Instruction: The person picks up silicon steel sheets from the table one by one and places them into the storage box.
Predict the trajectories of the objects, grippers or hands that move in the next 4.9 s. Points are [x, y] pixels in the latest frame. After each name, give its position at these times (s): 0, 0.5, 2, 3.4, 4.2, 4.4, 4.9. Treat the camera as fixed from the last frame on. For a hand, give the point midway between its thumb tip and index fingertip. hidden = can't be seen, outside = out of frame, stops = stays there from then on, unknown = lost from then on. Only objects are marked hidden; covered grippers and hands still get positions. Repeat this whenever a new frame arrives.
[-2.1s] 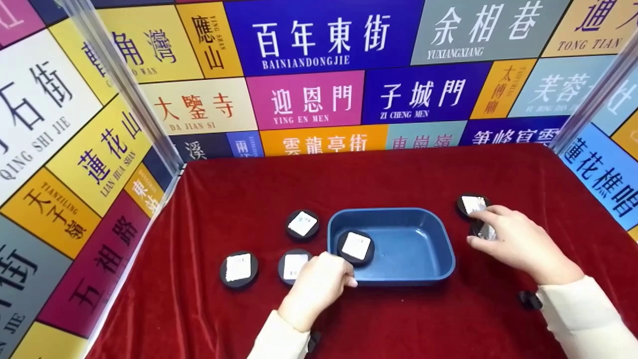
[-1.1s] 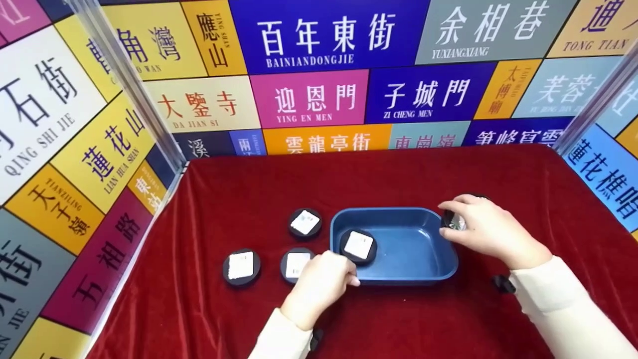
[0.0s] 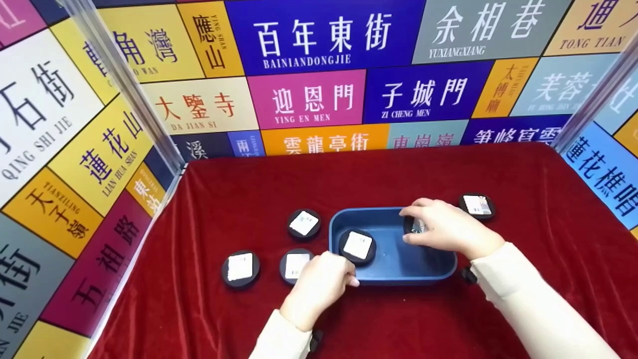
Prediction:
black round disc stack with white label: [418, 226] [403, 229] [369, 234] [353, 242] stops
right hand: [408, 222] [395, 226] [363, 233] [348, 241] stops

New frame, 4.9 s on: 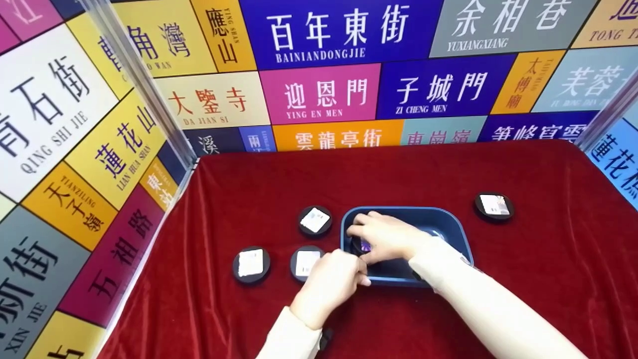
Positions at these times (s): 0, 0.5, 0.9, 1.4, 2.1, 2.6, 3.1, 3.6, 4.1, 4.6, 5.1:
right hand: [359, 243] [361, 236] [366, 232] [375, 226] [386, 221] [391, 218] [401, 216] [406, 215] [415, 214] [427, 211] [434, 210]

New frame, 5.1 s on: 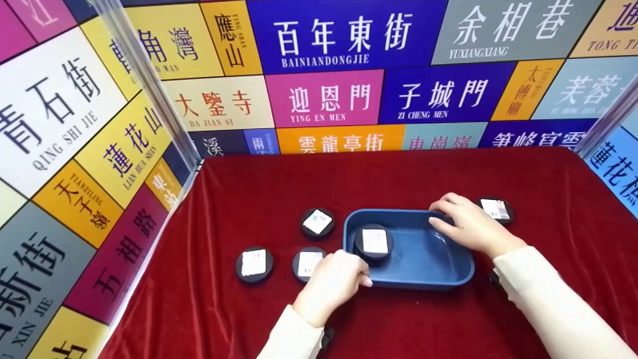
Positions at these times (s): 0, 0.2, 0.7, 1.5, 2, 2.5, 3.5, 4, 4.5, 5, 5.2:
right hand: [435, 213] [437, 213] [445, 212] [458, 207] [469, 206] [471, 201] [482, 201] stops

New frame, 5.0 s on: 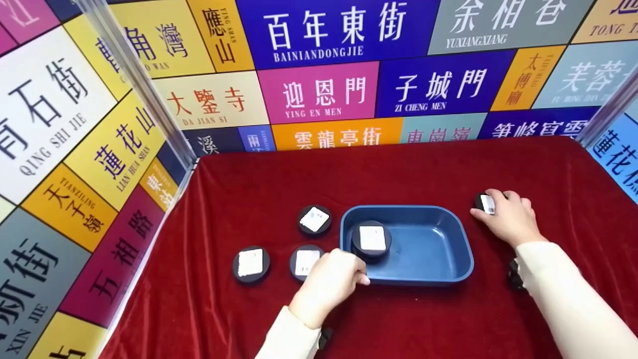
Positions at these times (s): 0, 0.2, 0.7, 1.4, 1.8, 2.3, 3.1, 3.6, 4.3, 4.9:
black round disc stack with white label: [490, 203] [490, 204] [490, 201] [487, 200] [482, 196] [473, 195] [459, 197] [445, 201] [416, 214] [401, 223]
right hand: [483, 197] [483, 197] [487, 194] [484, 192] [478, 189] [471, 188] [456, 192] [441, 197] [413, 211] [398, 222]

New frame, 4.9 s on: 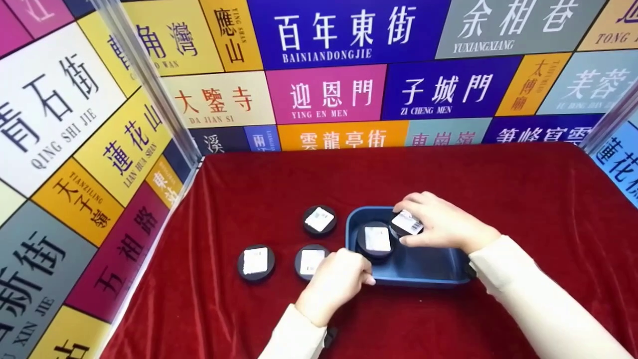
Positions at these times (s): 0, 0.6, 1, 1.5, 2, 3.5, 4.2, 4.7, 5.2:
black round disc stack with white label: [407, 224] [389, 227] [382, 229] [379, 234] stops
right hand: [403, 223] [386, 226] [381, 227] [376, 233] [376, 235] [368, 232] [380, 215] [391, 212] [413, 216]

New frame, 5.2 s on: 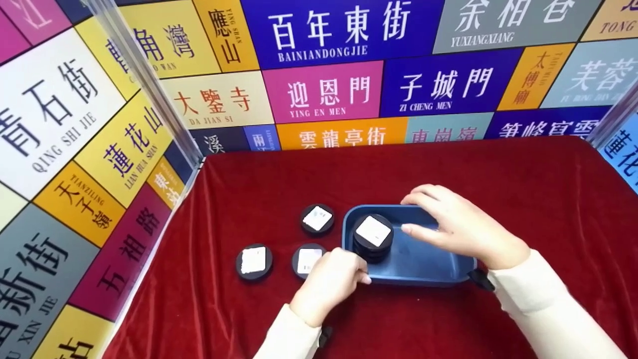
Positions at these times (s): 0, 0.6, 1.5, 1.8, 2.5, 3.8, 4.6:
left hand: [376, 272] [376, 272] [374, 274] [375, 274] [375, 273] [374, 274] [356, 254]
right hand: [408, 214] [431, 231] [458, 257] [460, 270] stops

